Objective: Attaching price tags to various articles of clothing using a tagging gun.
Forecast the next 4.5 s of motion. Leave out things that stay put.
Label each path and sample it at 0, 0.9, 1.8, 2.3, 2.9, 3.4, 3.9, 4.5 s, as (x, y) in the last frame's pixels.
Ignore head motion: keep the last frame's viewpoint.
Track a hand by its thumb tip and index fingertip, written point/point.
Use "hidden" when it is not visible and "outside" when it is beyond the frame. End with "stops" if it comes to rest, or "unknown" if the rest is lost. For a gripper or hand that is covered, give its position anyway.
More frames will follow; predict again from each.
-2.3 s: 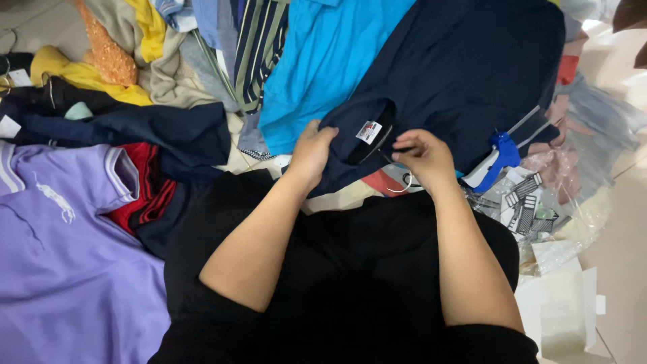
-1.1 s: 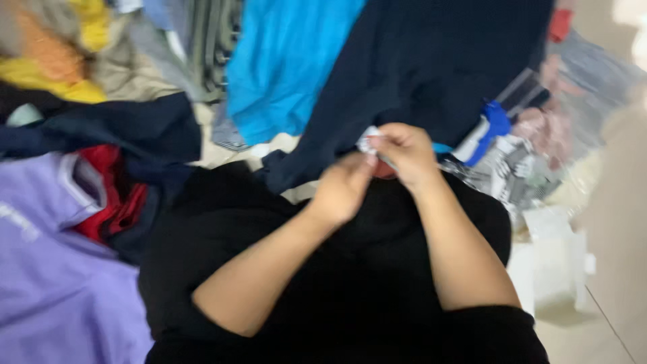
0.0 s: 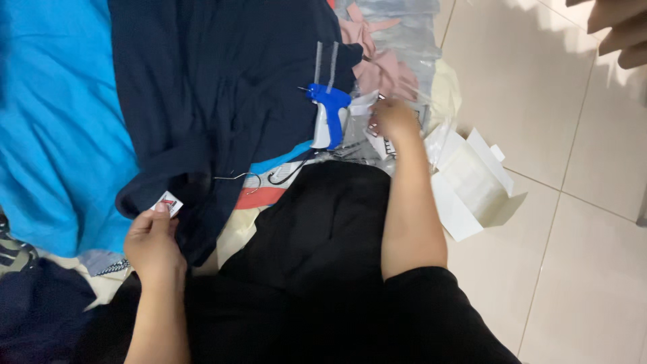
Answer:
navy polo shirt on hanger: (222, 86) (220, 95) (185, 97) (182, 91) (198, 91) (183, 100) (175, 100) (175, 121)
blue tagging gun: (330, 109) (330, 109) (330, 109) (330, 109) (330, 109) (325, 97) (219, 163) (204, 175)
black-and-white striped price tag: hidden (387, 131) (281, 103) (181, 227) (171, 211) (164, 217) (169, 208) (163, 214)
left hand: (163, 208)/(165, 216) (165, 206)/(165, 213) (168, 207)/(171, 215) (176, 211)/(176, 195) (155, 208)/(157, 203) (152, 210)/(152, 207) (159, 206)/(157, 202) (153, 211)/(150, 206)
right hand: (374, 111)/(366, 114) (388, 136)/(404, 127) (297, 119)/(288, 115) (178, 220)/(163, 241) (305, 89)/(314, 73) (315, 118)/(335, 107) (218, 186)/(243, 181) (201, 192)/(225, 191)

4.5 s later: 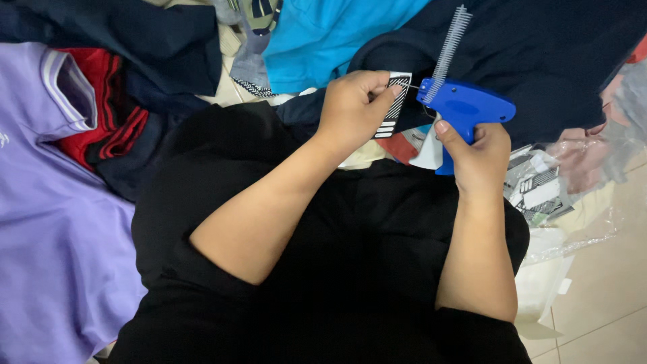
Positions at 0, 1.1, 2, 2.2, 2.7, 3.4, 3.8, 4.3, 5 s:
navy polo shirt on hanger: (536, 56) (518, 48) (500, 50) (498, 49) (499, 48) (579, 54) (594, 74) hidden hidden
blue tagging gun: (461, 111) (448, 109) (453, 119) (450, 114) (453, 112) outside (559, 159) (569, 157) (569, 157)
black-and-white striped price tag: (393, 105) (396, 97) (402, 136) (400, 129) (405, 130) (398, 107) (375, 181) (342, 293) hidden
left hand: (393, 96)/(394, 89) (395, 112)/(399, 103) (404, 112)/(408, 111) (402, 108)/(409, 102) (403, 107)/(408, 99) (360, 89)/(367, 58) (344, 129)/(340, 114) (269, 317)/(268, 303) (264, 254)/(183, 142)
right hand: (441, 120)/(455, 138) (430, 132)/(446, 128) (479, 127)/(450, 127) (470, 119)/(416, 139) (474, 111)/(431, 136) outside (615, 188)/(627, 195) outside outside

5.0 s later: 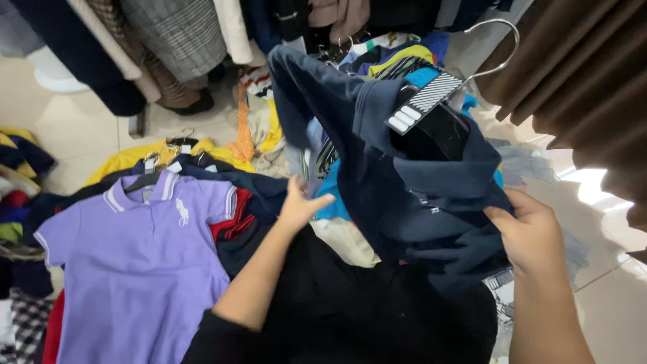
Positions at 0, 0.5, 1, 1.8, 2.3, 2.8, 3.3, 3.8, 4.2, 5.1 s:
navy polo shirt on hanger: (414, 207) (355, 152) (196, 218) (137, 277) (148, 272) stops
turquoise polo shirt on hanger: (332, 192) (332, 192) (332, 192) (332, 192) (440, 154) (429, 153) (420, 177) (396, 184) (391, 190) (388, 190)
black-and-white striped price tag: (423, 103) hidden hidden (156, 170) hidden hidden hidden hidden hidden hidden
left hand: (331, 204)/(309, 179) (222, 181)/(212, 175) outside (264, 235)/(259, 228) (371, 165)/(358, 154) (310, 156)/(313, 146) (321, 153)/(330, 148) (359, 174)/(359, 160) (384, 186)/(385, 185) (386, 192)/(384, 191)

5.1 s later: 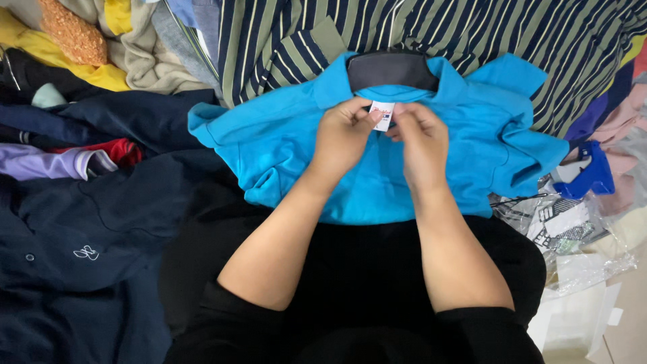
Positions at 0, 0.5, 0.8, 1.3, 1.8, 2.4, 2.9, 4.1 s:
turquoise polo shirt on hanger: (379, 157) (378, 160) (377, 161) (379, 158) (395, 149) (392, 143) (383, 151) (383, 154)
black-and-white striped price tag: hidden hidden hidden hidden hidden (571, 225) (591, 240) (375, 136)
left hand: (378, 120)/(376, 112) (386, 129)/(381, 138) (381, 123)/(379, 124) (379, 121)/(375, 124) (381, 119)/(374, 122) (378, 116)/(371, 117) stops
right hand: (398, 119)/(392, 115) (389, 114)/(390, 116) (390, 114)/(392, 116) (562, 160)/(575, 152) (565, 223)/(569, 246) (553, 238)/(563, 238) (622, 237)/(628, 239) (629, 159)/(632, 169)

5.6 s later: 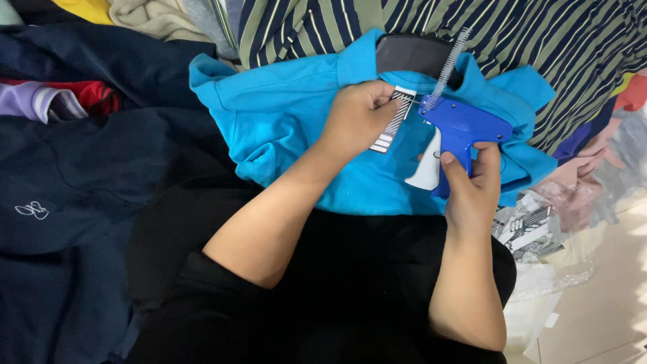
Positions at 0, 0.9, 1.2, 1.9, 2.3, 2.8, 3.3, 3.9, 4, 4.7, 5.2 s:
turquoise polo shirt on hanger: (364, 147) (361, 149) (361, 149) (361, 153) (362, 153) (365, 154) (390, 151) (402, 242) (393, 355) hidden (343, 191)
blue tagging gun: (458, 131) (442, 125) (441, 125) (445, 122) (446, 126) (450, 122) (597, 169) (556, 181) (548, 183) stops
black-and-white striped price tag: (392, 122) (385, 126) (386, 130) (396, 138) (395, 135) (396, 131) (393, 118) (390, 192) (384, 236) (558, 325) outside
left hand: (393, 111)/(398, 110) (392, 110)/(394, 115) (388, 116)/(397, 103) (395, 119)/(399, 115) (398, 115)/(402, 111) (393, 108)/(400, 107) (388, 103)/(377, 116) (301, 181)/(308, 162) (270, 269)/(295, 268) (247, 341)/(84, 227) outside
right hand: (433, 157)/(465, 144) (433, 157)/(462, 126) (431, 156)/(458, 127) (442, 151)/(453, 147) (467, 142)/(433, 127) (470, 138)/(447, 114) (628, 172)/(607, 147) (577, 211)/(620, 237) (489, 266)/(588, 253) outside unknown

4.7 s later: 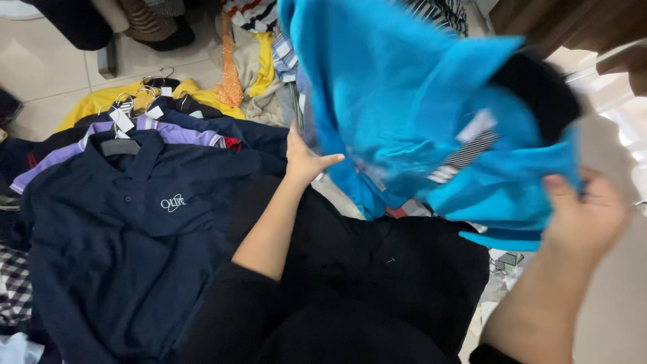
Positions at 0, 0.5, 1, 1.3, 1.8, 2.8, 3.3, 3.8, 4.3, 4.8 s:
turquoise polo shirt on hanger: (414, 121) (377, 108) (182, 187) (171, 214) (172, 181) stops
green striped polo shirt on hanger: (440, 14) (440, 14) (440, 14) (440, 14) (440, 14) (491, 123) (420, 128) (419, 96) (410, 78) (411, 79)
black-and-white striped price tag: (463, 158) (466, 36) (260, 104) (160, 137) stops
left hand: (345, 161)/(292, 124) (227, 138)/(229, 131) outside (174, 283)/(138, 266) (257, 200)/(252, 198) (317, 154)/(316, 138) (365, 104)/(373, 76) (395, 135)/(396, 129) (396, 129)/(397, 122) (403, 123)/(400, 121)

